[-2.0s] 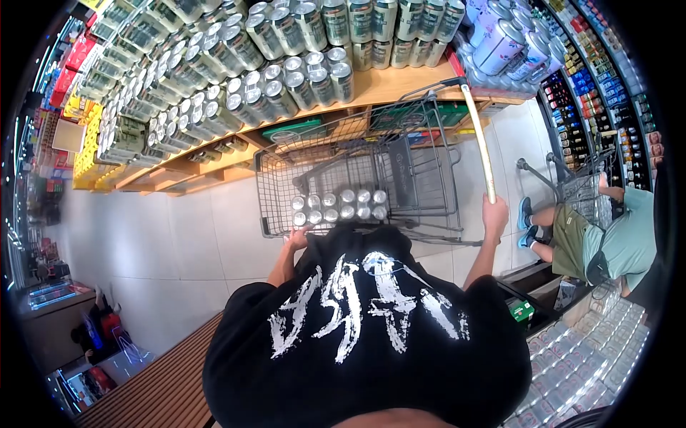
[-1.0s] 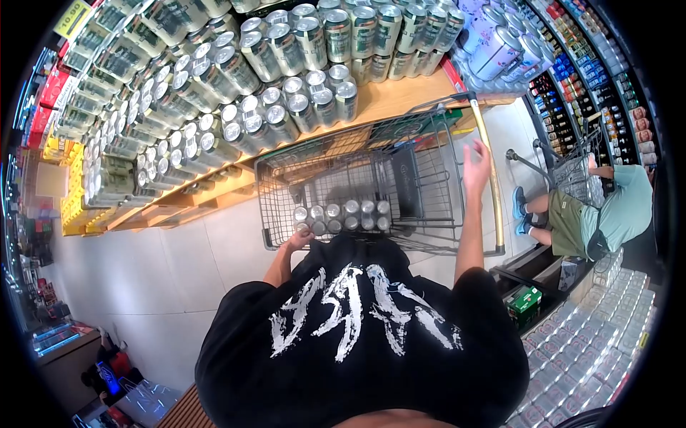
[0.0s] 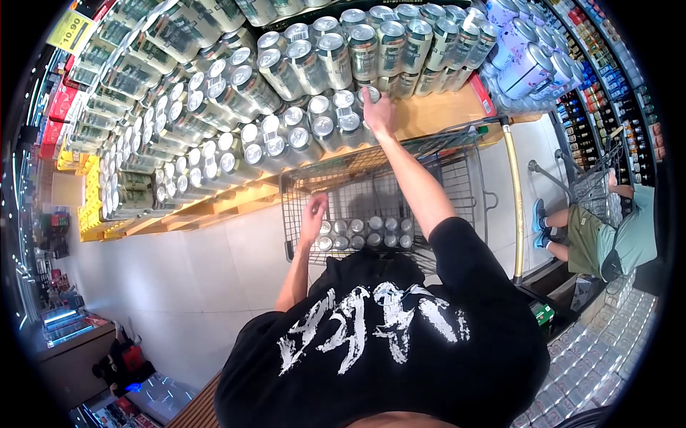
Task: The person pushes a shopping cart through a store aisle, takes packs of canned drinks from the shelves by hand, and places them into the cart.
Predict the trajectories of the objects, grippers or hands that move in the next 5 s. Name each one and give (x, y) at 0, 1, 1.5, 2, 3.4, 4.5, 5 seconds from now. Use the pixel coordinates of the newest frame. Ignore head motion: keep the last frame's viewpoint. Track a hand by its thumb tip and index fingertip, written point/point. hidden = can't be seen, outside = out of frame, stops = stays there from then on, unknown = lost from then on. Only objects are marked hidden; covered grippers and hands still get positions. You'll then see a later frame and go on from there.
metal shopping cart: (391, 198) (391, 198) (391, 198) (391, 198) (391, 198) (403, 211) (401, 226)
six-pack of pale green cans: (344, 117) (353, 140) (376, 190) (379, 204) (384, 221) (370, 206) (370, 206)
left hand: (325, 203)/(326, 197) (335, 151)/(323, 137) (351, 193)/(348, 189) (363, 198)/(355, 198) (374, 214)/(368, 212) (340, 260)/(336, 259) (343, 277)/(338, 273)
right hand: (366, 90)/(377, 96) (378, 124)/(392, 121) (414, 180)/(414, 183) (407, 193)/(412, 199) (399, 198)/(399, 205) (401, 256)/(404, 254) (406, 283)/(415, 287)

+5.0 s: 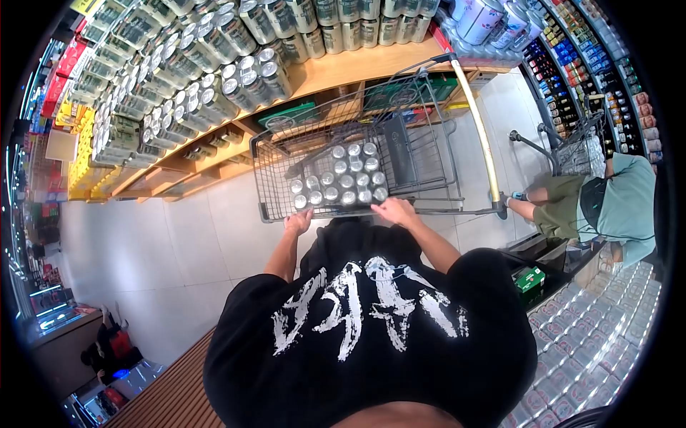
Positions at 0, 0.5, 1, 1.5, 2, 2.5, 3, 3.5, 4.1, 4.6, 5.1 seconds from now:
metal shopping cart: (367, 152) (360, 165) (344, 160) (331, 153) (333, 153) (327, 152) stops
six-pack of pale green cans: (255, 81) (255, 81) (255, 81) (255, 81) (255, 81) (258, 80) (262, 83) (275, 106) (285, 161) (288, 186) (292, 191)
left hand: (312, 212)/(308, 212) (301, 234)/(299, 233) (283, 226)/(285, 223) (265, 217)/(272, 206) (261, 209)/(266, 204) (247, 186)/(251, 182) (222, 98)/(218, 90) (238, 111)/(227, 107) (247, 154)/(238, 152) (252, 167)/(250, 167) (259, 161)/(255, 162)
right hand: (373, 208)/(385, 217) (367, 224)/(380, 231) (352, 210)/(359, 211) (335, 195)/(343, 198) (276, 67)/(286, 66) (262, 49)/(276, 54) (263, 55)/(275, 58) (271, 82)/(282, 78) (277, 131)/(287, 133) (280, 162)/(291, 146) (286, 164)/(295, 151)

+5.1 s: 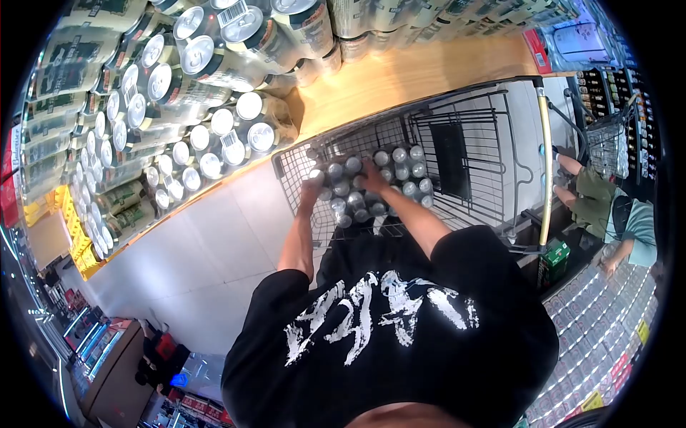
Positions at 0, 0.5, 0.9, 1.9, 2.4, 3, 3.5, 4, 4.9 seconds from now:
metal shopping cart: (407, 166) (407, 166) (412, 164) (413, 197) (399, 214) (359, 214) (337, 200) (333, 190) (333, 190)
six-pack of pale green cans: (338, 178) (342, 173) (285, 171) stops
left hand: (324, 180)/(317, 180) (326, 193)/(324, 189) (335, 239)/(339, 229) (349, 257)/(340, 251) (353, 280)/(335, 266) (329, 282)/(312, 270) (287, 265)/(285, 260) (275, 248)/(277, 243) (198, 241)/(215, 224)
right hand: (358, 177)/(363, 157) (376, 178)/(374, 174) (534, 195)/(538, 188) (529, 227)/(529, 230) (510, 249)/(508, 243) (483, 254)/(483, 247) (462, 247)/(463, 245) (460, 250)/(473, 243) (241, 112)/(272, 98)

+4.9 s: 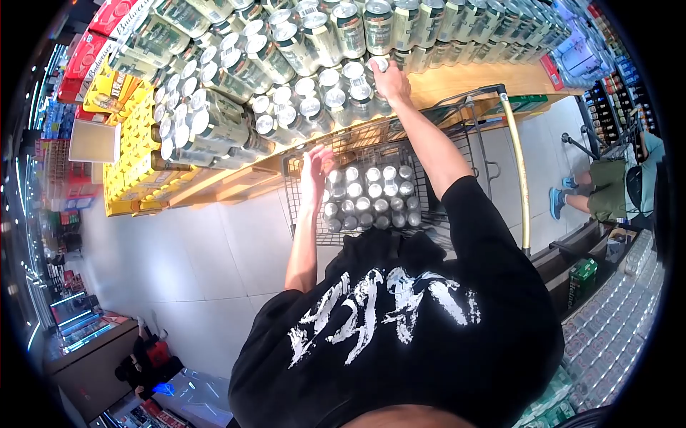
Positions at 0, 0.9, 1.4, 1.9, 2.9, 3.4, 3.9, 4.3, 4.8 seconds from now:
metal shopping cart: (400, 174) (400, 174) (400, 174) (400, 174) (406, 185) (409, 186) (406, 200) (409, 207) (392, 201)
six-pack of pale green cans: (356, 90) (369, 130) (391, 211) (402, 213) stops
left hand: (305, 153)/(323, 147) (352, 142)/(329, 129) (379, 223)/(371, 200) (388, 228)/(385, 206) (382, 244)/(375, 240) (387, 254)/(383, 251) (396, 263)/(389, 262) (393, 267)/(385, 267) (379, 264)/(376, 263)
right hand: (374, 63)/(390, 66) (395, 116)/(403, 109) (415, 204)/(421, 200) (423, 210)/(431, 205) (515, 183)/(514, 181) (516, 187)/(518, 183) (519, 200)/(522, 194) (514, 204)/(517, 197) (503, 187)/(505, 184)

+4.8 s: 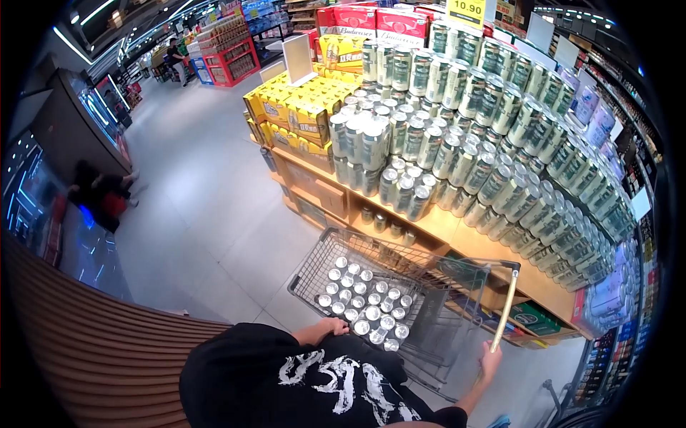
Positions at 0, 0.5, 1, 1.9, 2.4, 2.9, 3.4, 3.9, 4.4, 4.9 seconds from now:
metal shopping cart: (399, 303) (399, 291) (399, 283) stops
left hand: (348, 330)/(345, 329) (340, 316)/(343, 315) (331, 293)/(328, 292) (325, 291)/(319, 290) (316, 285)/(317, 286) (310, 271)/(312, 265) (311, 271)/(312, 268) (309, 264)/(312, 261) (340, 229)/(344, 227) (383, 179)/(380, 168)
right hand: (486, 343)/(489, 343) (481, 341)/(483, 340) (477, 347)/(480, 341) (478, 349)/(483, 348) (475, 337)/(487, 332) (448, 227)/(449, 222) (453, 165)/(447, 181) (441, 174)/(437, 177) (426, 173)/(433, 178) (423, 176)/(428, 181)

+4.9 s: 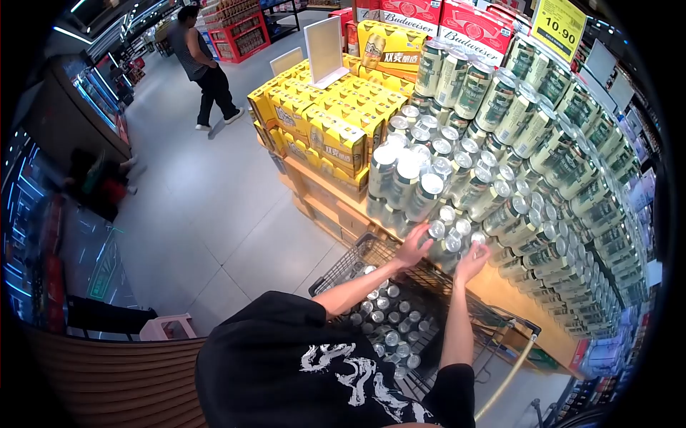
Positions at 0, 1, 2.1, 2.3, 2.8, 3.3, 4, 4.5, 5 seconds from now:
six-pack of pale green cans: (452, 240) (445, 255) (356, 310) stops
left hand: (431, 242)/(429, 224) (437, 246)/(424, 240) (346, 307)/(332, 300) (348, 309)/(335, 304) (348, 312)/(335, 304) (348, 312)/(335, 306) (362, 294)/(356, 277) (367, 294)/(366, 291) (367, 295)/(366, 293)
right hand: (477, 242)/(480, 246) (460, 265)/(470, 268) (361, 325)/(370, 331) (364, 329)/(373, 335) (373, 335)/(378, 334) (368, 336)/(376, 339) (385, 333)/(388, 329) (416, 302)/(420, 292) (438, 187)/(449, 195)

